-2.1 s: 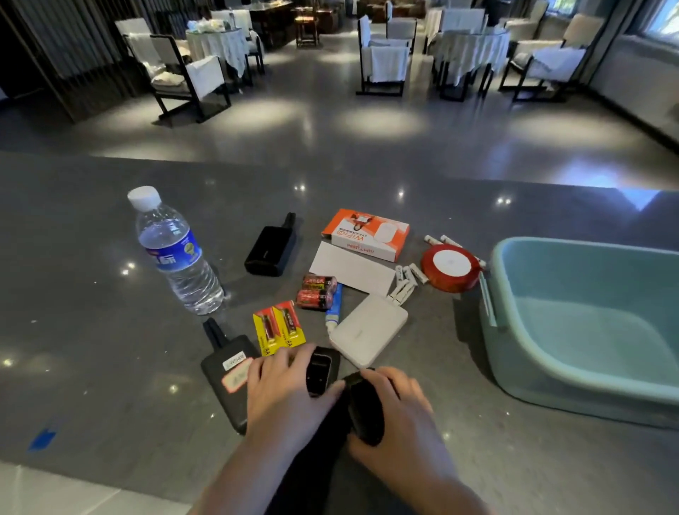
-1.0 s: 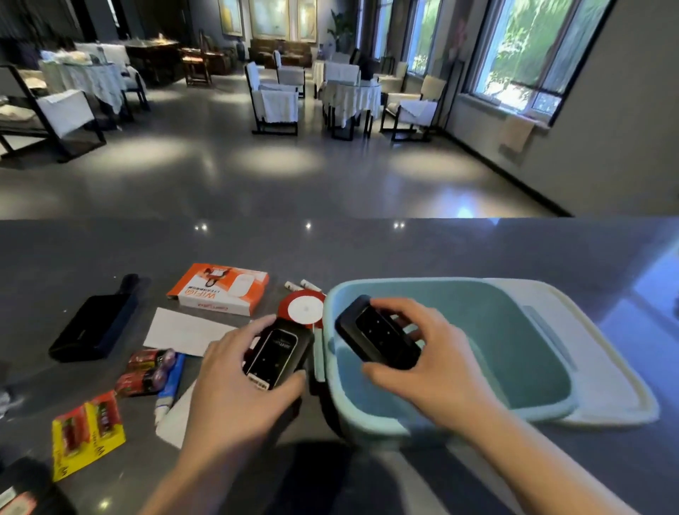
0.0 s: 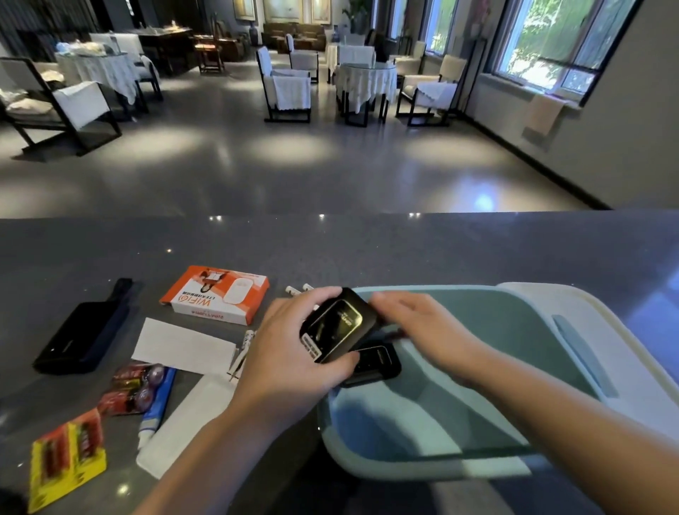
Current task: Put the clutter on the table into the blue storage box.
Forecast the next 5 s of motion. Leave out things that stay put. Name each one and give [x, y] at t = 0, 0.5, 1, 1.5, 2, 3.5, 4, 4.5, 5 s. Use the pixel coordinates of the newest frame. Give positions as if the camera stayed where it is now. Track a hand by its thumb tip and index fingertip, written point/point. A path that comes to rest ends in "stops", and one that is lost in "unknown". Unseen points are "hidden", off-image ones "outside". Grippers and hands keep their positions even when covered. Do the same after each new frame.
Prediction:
black pocket WiFi device with white sticker: [336, 326] [389, 357] [367, 352] [362, 356] hidden [370, 351] stops
white power bank: [188, 425] [188, 425] [188, 425] [188, 425] [200, 422] [195, 454] [346, 378] [475, 374] [462, 405]
black power bank with labels: outside outside outside outside outside outside [185, 418] [389, 335] [392, 345]
left hand: [360, 360]/[346, 288] [353, 366]/[341, 313] [344, 364]/[337, 319] [342, 362]/[339, 320] [220, 434]/[188, 391] outside [230, 460]/[171, 360] [424, 363]/[385, 285] [423, 380]/[388, 296]
right hand: [368, 302]/[361, 322] [404, 354]/[404, 356] [378, 364]/[380, 334] [362, 378]/[359, 334] [251, 376]/[242, 351] [170, 481]/[208, 387] [326, 410]/[358, 307] [448, 389]/[475, 326] [433, 424]/[471, 365]

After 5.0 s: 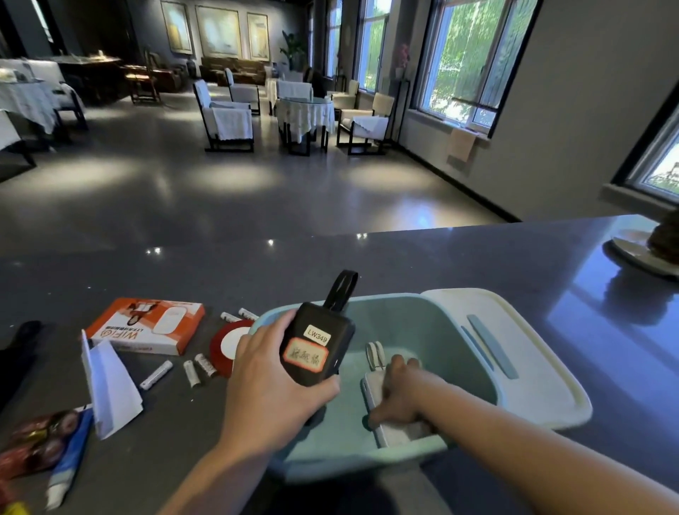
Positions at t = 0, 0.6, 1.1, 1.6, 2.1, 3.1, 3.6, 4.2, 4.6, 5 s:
white power bank: [390, 406] [388, 416] [350, 420] [326, 421] [314, 438] stops
black power bank with labels: [311, 353] [310, 355] [308, 355] [309, 355] [311, 350] [306, 404] stops
pack of two large red batteries: [38, 441] [38, 441] [38, 441] [38, 441] [38, 441] [38, 441] [38, 441] [38, 441] [38, 444] [15, 446]
blue glue tube: [70, 456] [70, 456] [70, 456] [70, 456] [70, 456] [70, 456] [70, 456] [70, 456] [70, 440] [74, 445]
left hand: [340, 381]/[306, 308] [339, 383]/[309, 312] [337, 383]/[308, 311] [337, 382]/[307, 311] [329, 393]/[316, 310] [261, 373]/[267, 337] [263, 382]/[261, 342] outside [50, 449]/[19, 417] [27, 451]/outside
right hand: [365, 427]/[399, 367] [411, 426]/[354, 395] [359, 435]/[355, 375] [334, 437]/[348, 380] [366, 364]/[331, 282] [322, 443]/[316, 372] [310, 382]/[324, 340] [104, 511]/[88, 458] [46, 444]/[40, 412] [60, 477]/[57, 464]

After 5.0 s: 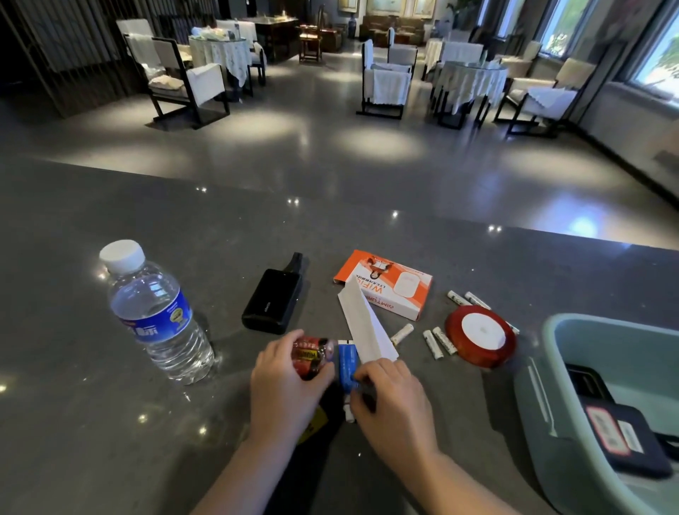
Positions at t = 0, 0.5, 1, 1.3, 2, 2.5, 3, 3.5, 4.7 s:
pack of two large red batteries: [311, 356] [292, 380] [319, 406] [454, 385] [653, 366] [577, 378] [572, 367] [582, 369] [572, 365]
blue glue tube: [348, 372] [347, 380] [401, 396] [555, 429] outside outside [647, 406] stops
yellow AA battery pack: [314, 424] [314, 424] [314, 424] [314, 424] [314, 424] [314, 424] [314, 424] [314, 424] [301, 407]
left hand: [330, 366]/[304, 331] [314, 393]/[284, 351] [352, 425]/[321, 371] [509, 426]/[483, 356] outside [606, 393]/[610, 374] [616, 372]/[622, 363] [647, 375]/[645, 364] [335, 435]/[296, 368]
right hand: [355, 399]/[353, 387] [339, 401]/[359, 391] [406, 416]/[419, 406] [589, 498]/[598, 475] outside outside outside/[677, 389] outside/[673, 386] [359, 363]/[374, 313]

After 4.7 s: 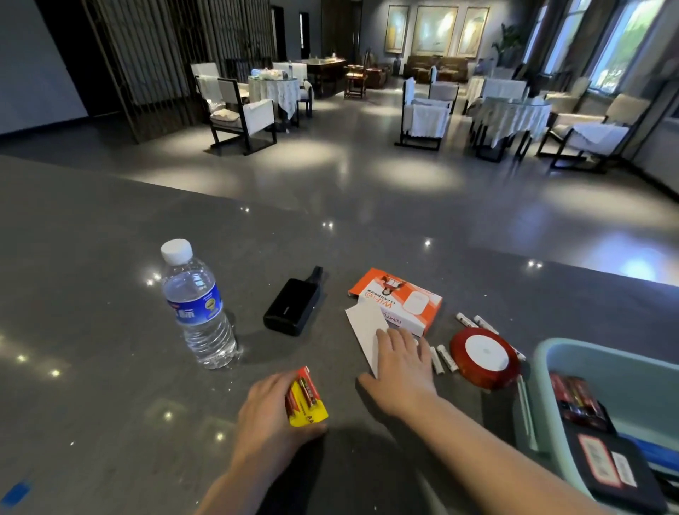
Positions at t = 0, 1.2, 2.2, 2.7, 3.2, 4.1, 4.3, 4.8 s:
yellow AA battery pack: [303, 398] [332, 380] [623, 436] [606, 447] [611, 447] [595, 444] stops
folded white paper: [370, 331] [385, 347] outside [674, 427] [658, 425] outside stops
left hand: [331, 426]/[304, 364] [358, 403]/[339, 351] outside/[648, 400] [657, 476]/[628, 411] [668, 472]/[644, 408] [588, 438]/[568, 401] [493, 419]/[476, 393] [414, 390]/[413, 358]
right hand: [359, 366]/[379, 323] [394, 358]/[405, 333] outside outside outside [621, 434]/[612, 418] [536, 447]/[524, 420] [441, 396]/[441, 362]

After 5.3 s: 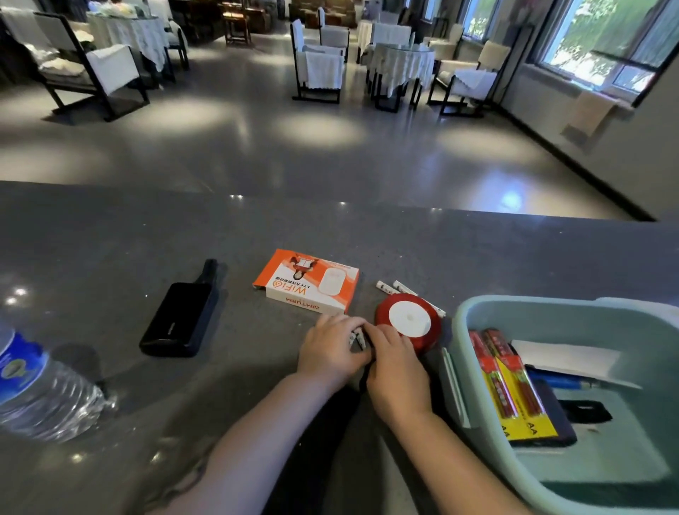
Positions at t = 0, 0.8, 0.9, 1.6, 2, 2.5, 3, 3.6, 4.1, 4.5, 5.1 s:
small white battery: [353, 338] [322, 360] [314, 364] [295, 380] [332, 351] [562, 381] [561, 371] [538, 358] hidden hidden hidden
pair of small white batteries: [361, 347] [348, 363] [347, 363] [326, 374] [402, 370] [632, 365] [588, 365] [547, 366] stops
left hand: [374, 342]/[370, 318] [338, 373]/[338, 342] [332, 380]/[329, 342] [307, 395]/[307, 349] [355, 383]/[342, 340] [617, 426]/[584, 370] [616, 397]/[584, 352] [551, 373]/[563, 351] [566, 342]/[574, 321] [422, 335]/[419, 307] [435, 340]/[393, 286]
right hand: [373, 357]/[364, 316] [345, 382]/[343, 324] [343, 382]/[340, 323] [312, 393]/[319, 356] [379, 406]/[394, 341] [611, 376]/[626, 359] [534, 357]/[559, 352] [645, 335]/[635, 338] [621, 340]/[610, 333] [508, 296]/[495, 292] [433, 287]/[407, 272]

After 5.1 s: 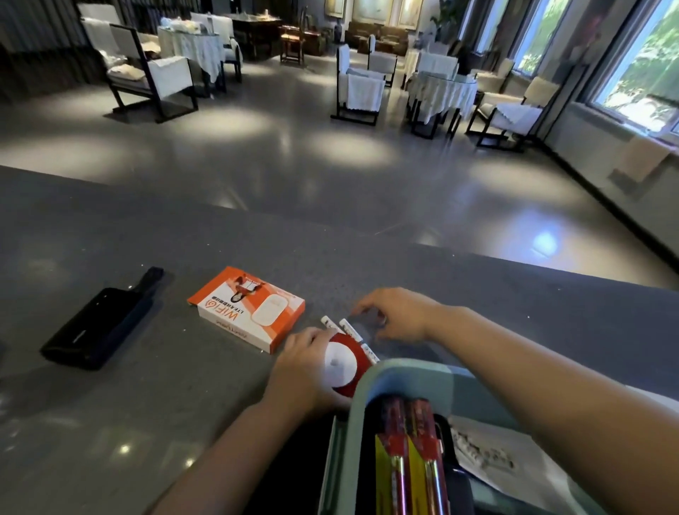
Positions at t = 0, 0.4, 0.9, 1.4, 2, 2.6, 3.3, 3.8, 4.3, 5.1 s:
red ribbon roll: [342, 365] [316, 368] [315, 369] [310, 361] [457, 421] [500, 473] [514, 471] [509, 470] stops
pair of small white batteries: [341, 327] [342, 328] [342, 333] [347, 316] [537, 480] [532, 451] hidden hidden hidden hidden
small white battery: [369, 353] [369, 353] [369, 353] [369, 353] [369, 353] [369, 353] [369, 353] [369, 353] [369, 353] [459, 327]
left hand: [361, 397]/[333, 325] [339, 397]/[314, 321] [340, 397]/[312, 324] [335, 391]/[300, 313] [497, 508]/[458, 345] outside/[508, 394] [494, 495]/[484, 419] [328, 436]/[329, 392] [358, 379]/[354, 343] [372, 345]/[374, 318]
right hand: [374, 334]/[352, 311] [351, 345]/[319, 316] [351, 353]/[324, 319] [346, 337]/[337, 304] [519, 512]/[528, 471] [542, 431]/[552, 453] [546, 462]/[541, 477] [503, 396]/[496, 391] [368, 346]/[368, 341] [447, 331]/[459, 328]

